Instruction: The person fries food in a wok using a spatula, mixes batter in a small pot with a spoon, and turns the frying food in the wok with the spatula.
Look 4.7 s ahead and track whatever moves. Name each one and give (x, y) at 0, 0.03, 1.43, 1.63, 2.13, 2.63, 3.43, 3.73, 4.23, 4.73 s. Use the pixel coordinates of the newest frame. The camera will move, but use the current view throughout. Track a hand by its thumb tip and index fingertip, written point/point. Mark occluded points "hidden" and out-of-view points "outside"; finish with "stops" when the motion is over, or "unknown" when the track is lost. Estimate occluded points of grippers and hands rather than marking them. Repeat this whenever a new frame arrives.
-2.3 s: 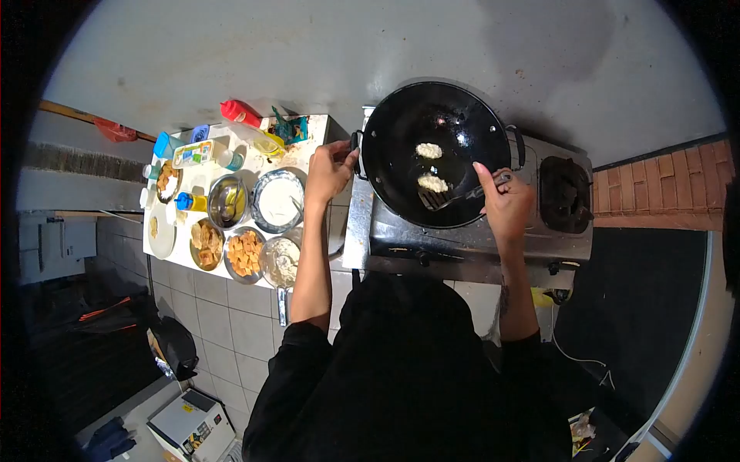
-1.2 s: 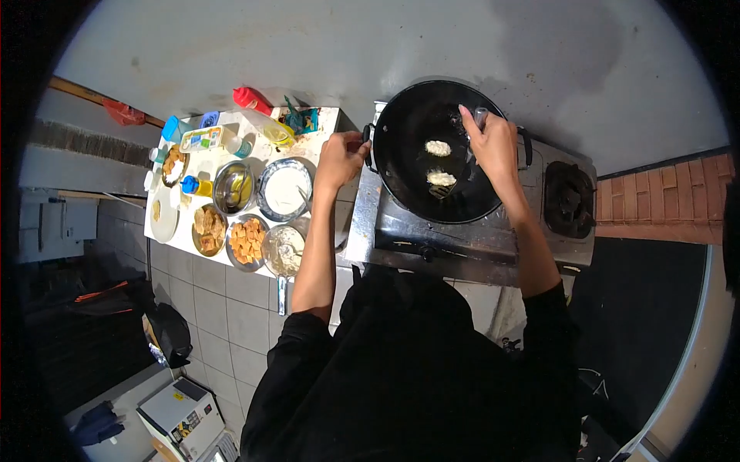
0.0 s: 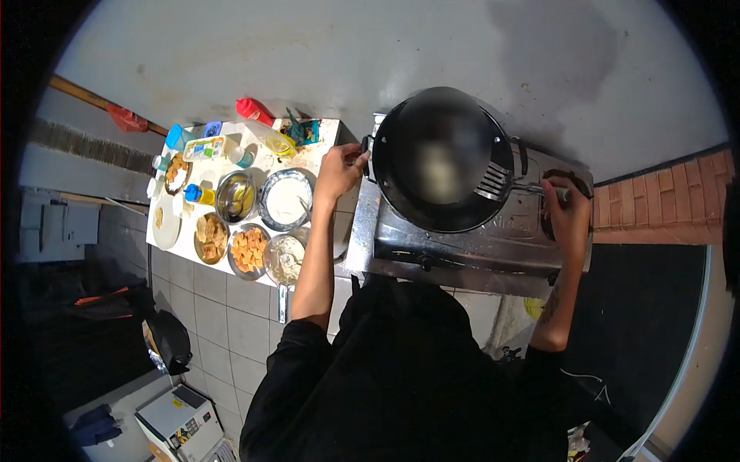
slotted metal spatula: (520, 187) (520, 188) (505, 216) (503, 213) (499, 210) (503, 209) stops
small steel batter pot with handle: (286, 260) (286, 260) (286, 260) (286, 260) (286, 260) (286, 260) (282, 262) (281, 264) (261, 276) (250, 285)
metal spoon: hidden hidden hidden hidden hidden hidden (294, 267) (286, 266) (273, 286) (259, 321)
left hand: (368, 155)/(359, 148) (368, 154)/(359, 147) (367, 141)/(358, 135) (367, 142)/(357, 132) (367, 142)/(357, 134) (337, 218)/(329, 205) (289, 295)/(293, 292) (288, 294)/(293, 303) (270, 320)/(272, 328) (260, 338)/(263, 340)
right hand: (543, 183)/(547, 185) (547, 189)/(550, 189) (543, 251)/(546, 237) (540, 244)/(542, 231) (534, 243)/(541, 224) (503, 235)/(503, 224) (301, 263)/(313, 265) (297, 269)/(299, 267) (291, 297)/(283, 287) (289, 340)/(272, 330)

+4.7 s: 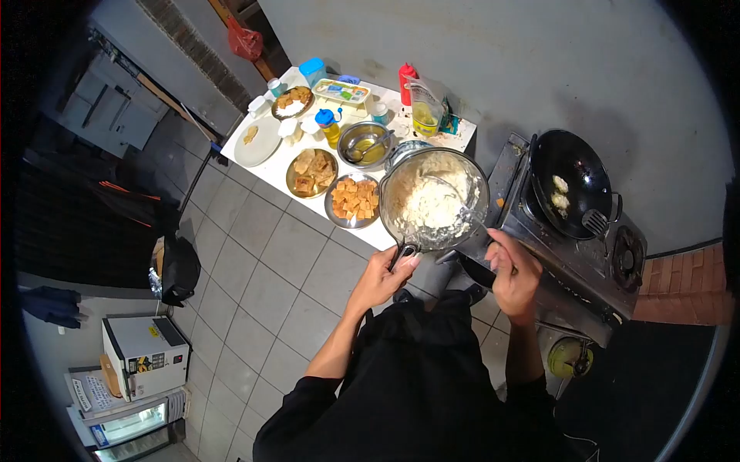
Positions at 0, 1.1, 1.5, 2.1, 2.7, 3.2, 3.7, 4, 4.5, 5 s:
small steel batter pot with handle: (434, 199) (443, 196) (453, 200) (490, 212) (520, 207) (528, 209) (530, 215) (548, 212) (577, 200) (586, 199)
metal spoon: (474, 219) (447, 231) (460, 235) (509, 244) (523, 258) (536, 260) (550, 260) (569, 254) (603, 230) (607, 232)
left hand: (416, 258)/(408, 265) (425, 258)/(419, 261) (437, 260)/(431, 264) (467, 268)/(458, 275) (499, 267)/(492, 271) (506, 267)/(498, 272) (512, 269)/(499, 279) (531, 264)/(522, 272) (571, 249)/(562, 256) (584, 247)/(575, 256)
right hand: (499, 248)/(493, 229) (470, 259)/(460, 248) (492, 252)/(473, 248) (544, 265)/(526, 257) (538, 289)/(527, 273) (551, 287)/(541, 274) (570, 287)/(557, 274) (586, 283)/(574, 270) (620, 254)/(607, 243) (622, 251)/(612, 242)

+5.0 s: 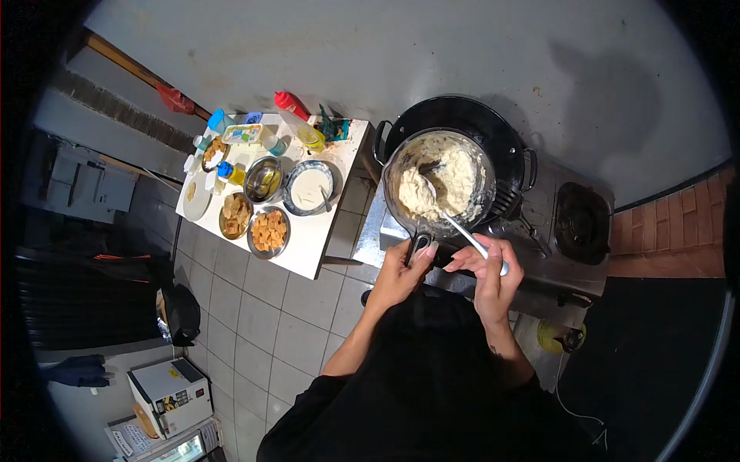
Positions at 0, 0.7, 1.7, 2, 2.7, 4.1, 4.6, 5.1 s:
small steel batter pot with handle: (439, 182) (427, 179) (401, 184) (401, 185) (407, 186) (373, 187) (359, 198) (314, 206)
metal spoon: (458, 226) (468, 216) (435, 221) (429, 225) (434, 228) (418, 209) (397, 210) (327, 201)
left hand: (434, 249)/(427, 262) (422, 244)/(420, 253) (402, 247)/(398, 257) (402, 248)/(400, 258) (407, 249)/(404, 259) (381, 243)/(379, 255) (365, 255)/(366, 266) (316, 262)/(314, 273)
right hand: (493, 248)/(475, 236) (510, 232)/(487, 226) (468, 231)/(450, 224) (466, 232)/(450, 227) (476, 233)/(457, 235) (447, 210)/(429, 215) (423, 223)/(411, 214) (359, 225)/(342, 206)

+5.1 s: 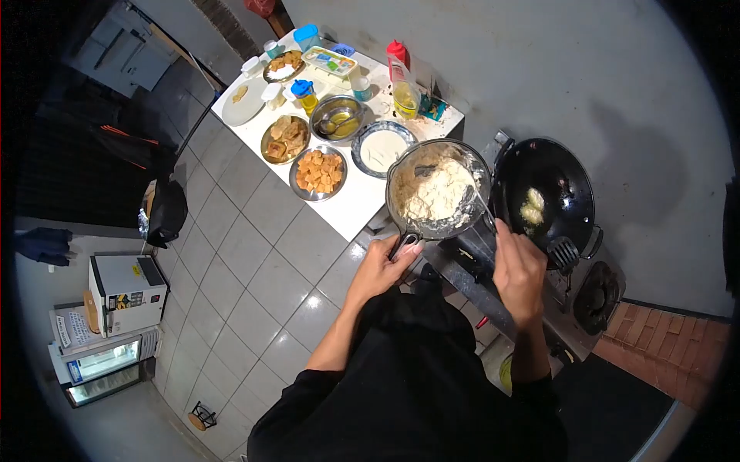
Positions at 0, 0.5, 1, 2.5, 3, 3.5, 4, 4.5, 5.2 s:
small steel batter pot with handle: (438, 189) (404, 186) (405, 178) (397, 177) (374, 192) (362, 210) (365, 203) stops
metal spoon: (482, 204) (437, 215) (420, 212) (408, 211) (386, 218) (375, 216) (382, 214) (382, 209) (385, 208)
left hand: (417, 247)/(403, 255) (372, 237)/(360, 245) (363, 231)/(342, 238) (356, 230)/(345, 237) (344, 235)/(339, 246) (342, 231)/(339, 249) (336, 217)/(336, 228) (344, 192)/(348, 186) (350, 190)/(354, 184)
right hand: (501, 242)/(500, 219) (456, 241)/(450, 229) (438, 247)/(438, 232) (444, 237)/(425, 227) (415, 231)/(401, 226) (395, 218)/(385, 218) (401, 216)/(391, 218) (402, 213)/(392, 214) (405, 212)/(395, 213)

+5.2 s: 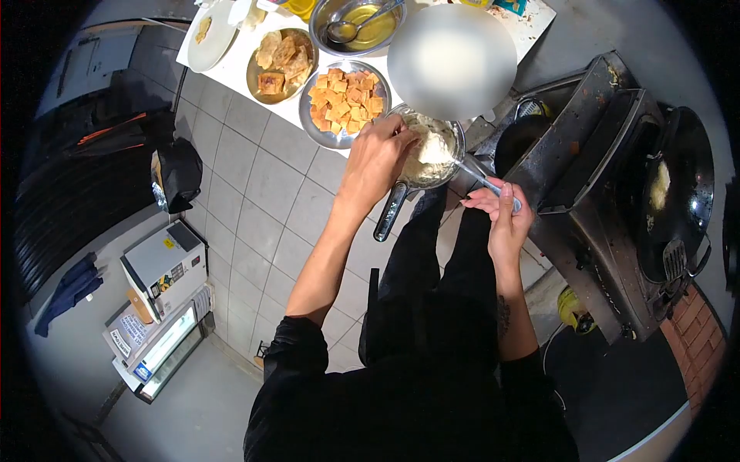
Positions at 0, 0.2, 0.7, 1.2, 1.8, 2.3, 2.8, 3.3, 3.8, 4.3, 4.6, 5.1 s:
metal spoon: (473, 172) (473, 172) (473, 171) (468, 171) (463, 172) (458, 161) (453, 163) (461, 149) (455, 161) (455, 154) (440, 166) (445, 177)
left hand: (409, 145)/(415, 133) (409, 149)/(413, 138) (412, 145)/(416, 136) (404, 146)/(406, 138) (284, 209)/(290, 204) (240, 230)/(236, 225) (345, 200)/(346, 203) (381, 195)/(382, 198) (393, 196)/(405, 209) (393, 196)/(406, 209) (398, 197)/(405, 213) (399, 195)/(405, 216)

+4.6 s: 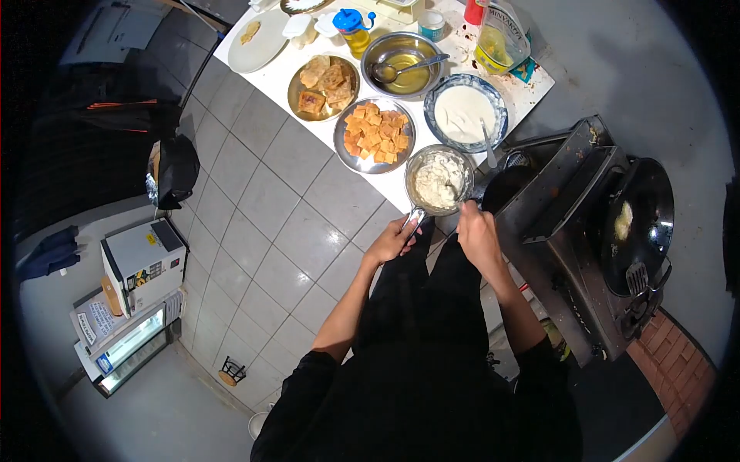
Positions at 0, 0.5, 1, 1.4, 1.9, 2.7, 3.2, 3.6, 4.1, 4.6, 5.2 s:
slotted metal spatula: (638, 292) (638, 292) (638, 292) (638, 292) (638, 292) (638, 292) (633, 297) (663, 317) (666, 299) (667, 294) (669, 301)
small steel batter pot with handle: (439, 180) (441, 177) (439, 176) (442, 177) (441, 173) (484, 200) stops
metal spoon: (457, 196) (456, 207) (449, 189) (474, 185) (457, 199) hidden hidden hidden hidden hidden hidden
left hand: (417, 218)/(418, 234) (417, 217)/(418, 236) (418, 217)/(417, 235) (419, 217)/(417, 237) (418, 214)/(416, 231) (590, 184)/(583, 179) (636, 185)/(627, 167) (636, 180)/(627, 164) (636, 180)/(627, 164) (637, 181)/(629, 168) (639, 184)/(631, 171)
right hand: (462, 207)/(464, 215) (479, 211)/(466, 209) (460, 204)/(456, 194) (492, 203)/(489, 200) (464, 203)/(462, 214) (619, 333)/(628, 333) (618, 322)/(625, 320) (651, 337)/(657, 333) (679, 290)/(675, 296) (678, 278)/(674, 293) (682, 287)/(676, 301)

